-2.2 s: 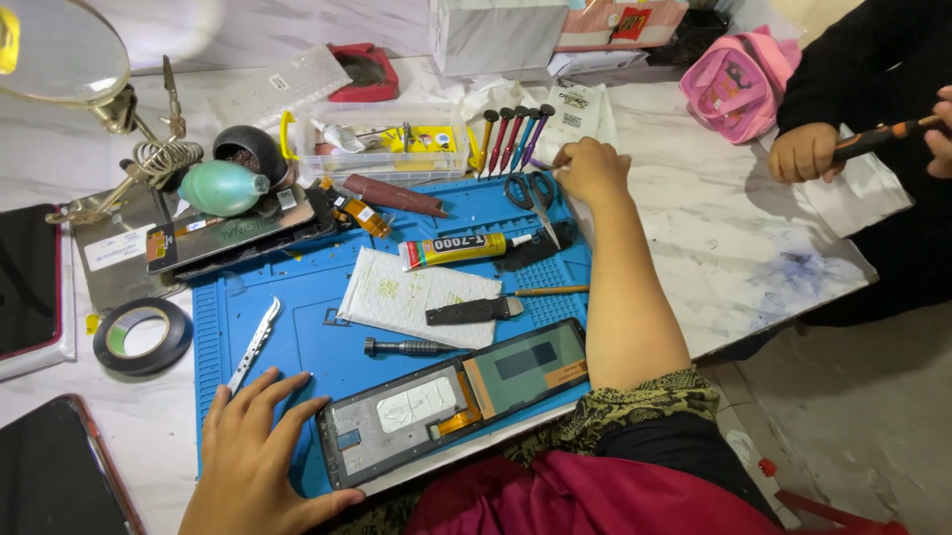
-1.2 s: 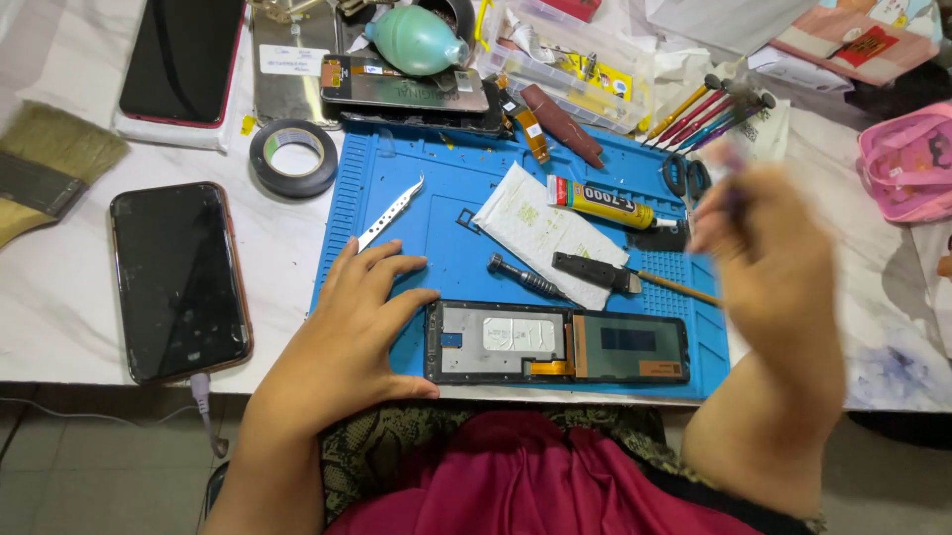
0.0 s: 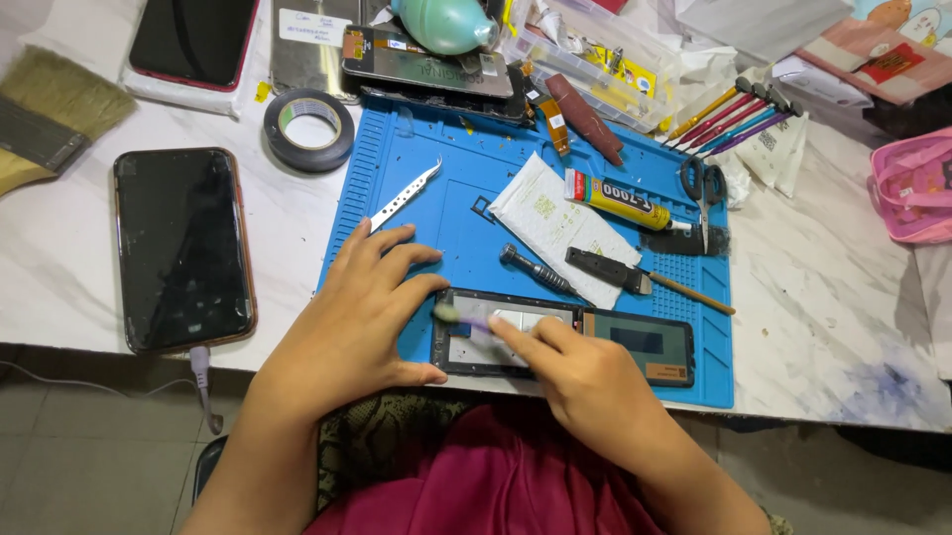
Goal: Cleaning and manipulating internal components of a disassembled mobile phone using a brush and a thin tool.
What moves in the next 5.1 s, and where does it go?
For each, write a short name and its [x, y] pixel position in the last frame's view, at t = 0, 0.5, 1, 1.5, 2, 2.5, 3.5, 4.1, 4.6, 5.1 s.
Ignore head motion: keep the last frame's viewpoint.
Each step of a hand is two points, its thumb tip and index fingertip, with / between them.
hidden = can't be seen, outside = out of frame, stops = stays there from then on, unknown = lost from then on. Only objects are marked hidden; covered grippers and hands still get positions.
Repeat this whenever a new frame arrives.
purple toothbrush: [485, 321] [480, 360] [493, 374] [509, 377] [531, 380] [490, 366] [509, 310] [593, 314] [581, 315] [558, 313]
right hand: [540, 362]/[496, 317] [536, 384]/[491, 355] [554, 393]/[502, 362] [572, 396]/[521, 368] [587, 402]/[539, 369] [543, 377]/[497, 354] [560, 336]/[515, 304] [655, 340]/[597, 310] [625, 341]/[584, 311] [600, 330]/[559, 306]

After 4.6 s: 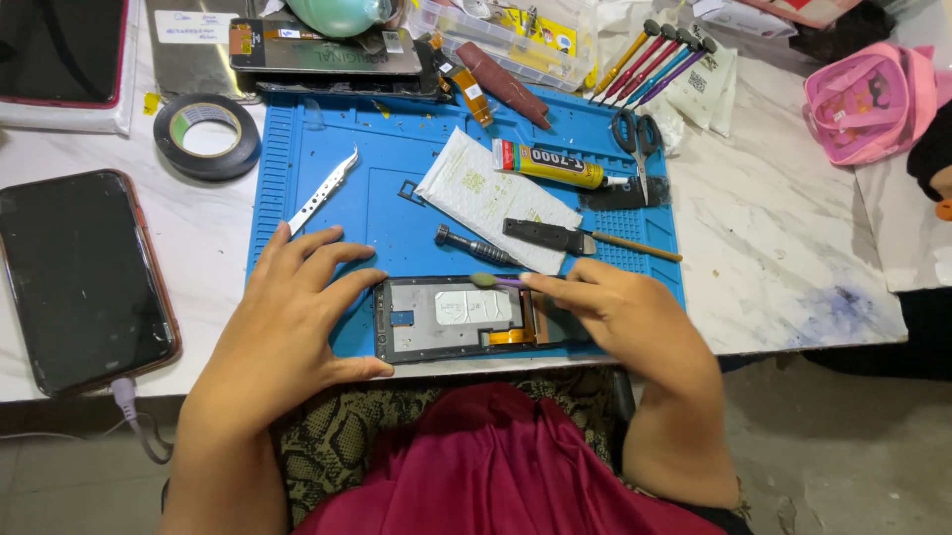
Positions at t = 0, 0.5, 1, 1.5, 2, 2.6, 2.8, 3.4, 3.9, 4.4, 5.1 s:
purple toothbrush: [518, 282] [494, 284] [528, 286] [538, 289] [687, 236] stops
thin gold-handled blade tool: [634, 245] [634, 245] [634, 245] [634, 245] [634, 245] [652, 247] [620, 242] [634, 278] [612, 283] [613, 275] [608, 271]
left hand: [388, 381]/[381, 277] [387, 382]/[383, 281] [389, 380]/[382, 280] [388, 382]/[383, 276] [386, 388]/[385, 286] [392, 400]/[391, 267] [397, 400]/[392, 283] [415, 394]/[403, 288] [416, 382]/[410, 283] [412, 376]/[413, 279] [407, 382]/[413, 279]
right hand: [571, 302]/[525, 278] [545, 294]/[500, 277] [575, 302]/[535, 283] [605, 305]/[542, 289] [688, 263]/[685, 225] [661, 253]/[655, 243] [641, 277]/[645, 272] [672, 278]/[666, 273] [618, 280]/[643, 278] [616, 273]/[641, 268] [610, 270]/[633, 267]

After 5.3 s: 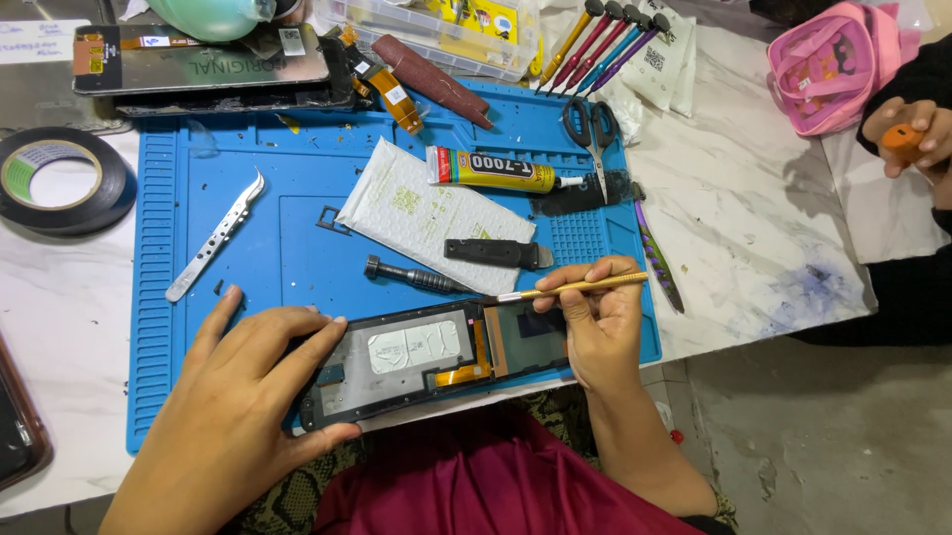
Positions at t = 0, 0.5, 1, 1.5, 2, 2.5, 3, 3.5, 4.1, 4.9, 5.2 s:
right hand: [565, 287]/[592, 281] [562, 285]/[586, 279] [561, 284]/[583, 279] [582, 281]/[601, 277] [577, 286]/[595, 282] [571, 286]/[591, 281] [560, 278]/[579, 273] [566, 278]/[580, 275] [569, 286]/[586, 282] [553, 288]/[568, 284] [588, 284]/[590, 283]

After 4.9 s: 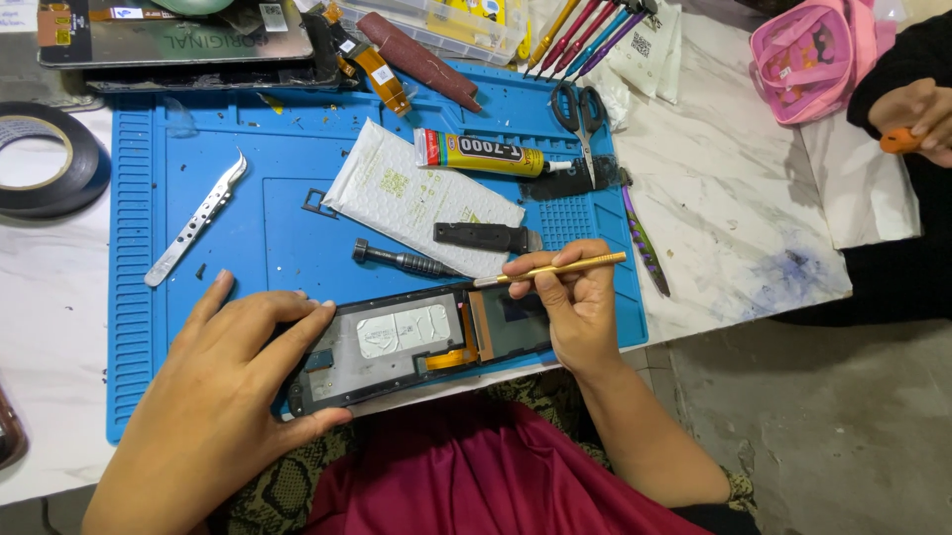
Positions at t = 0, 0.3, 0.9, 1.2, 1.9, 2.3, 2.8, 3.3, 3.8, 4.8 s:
thin gold-handled blade tool: [544, 272] [557, 269] [568, 256] [539, 261] [545, 293] [548, 295] [543, 293] [541, 291] [536, 289] [532, 285]
right hand: [543, 271]/[558, 266] [577, 267]/[579, 266] [586, 286]/[601, 282] [563, 275]/[540, 253] [568, 289]/[521, 285] [574, 292]/[521, 287] [554, 283]/[510, 284] [547, 283]/[504, 282] [526, 285]/[500, 284] [524, 280]/[508, 274]

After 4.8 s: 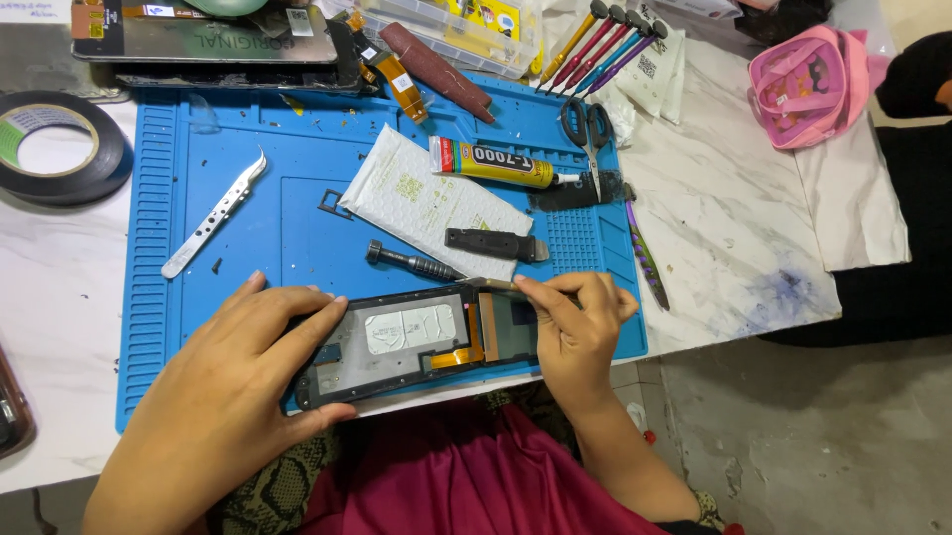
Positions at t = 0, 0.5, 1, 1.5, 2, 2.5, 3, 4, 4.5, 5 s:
thin gold-handled blade tool: [541, 291] [561, 296] [559, 298] [541, 294] [529, 293] [526, 290] [516, 289] [552, 301] [543, 296] [530, 293]
right hand: [533, 286]/[518, 279] [573, 289]/[531, 288] [570, 293]/[526, 286] [540, 286]/[512, 284] [520, 284]/[500, 286] [514, 283]/[499, 286] [505, 284]/[492, 282] [555, 299]/[524, 291] [535, 289]/[513, 286] [520, 286]/[504, 288]

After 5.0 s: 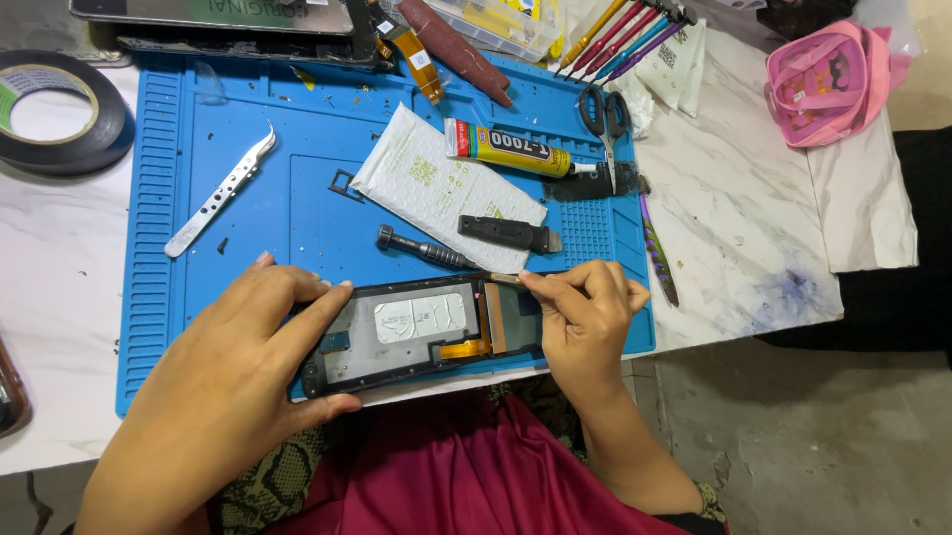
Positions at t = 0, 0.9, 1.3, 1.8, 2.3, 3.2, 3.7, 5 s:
thin gold-handled blade tool: [547, 284] [549, 294] [547, 293] [538, 294] [544, 298] [547, 302] [549, 300] [532, 303]
right hand: [537, 276]/[521, 278] [543, 287]/[520, 284] [538, 287]/[519, 283] [532, 284]/[509, 280] [537, 287]/[518, 286] [545, 293]/[517, 288] [544, 290]/[522, 286] [523, 295]/[502, 291]

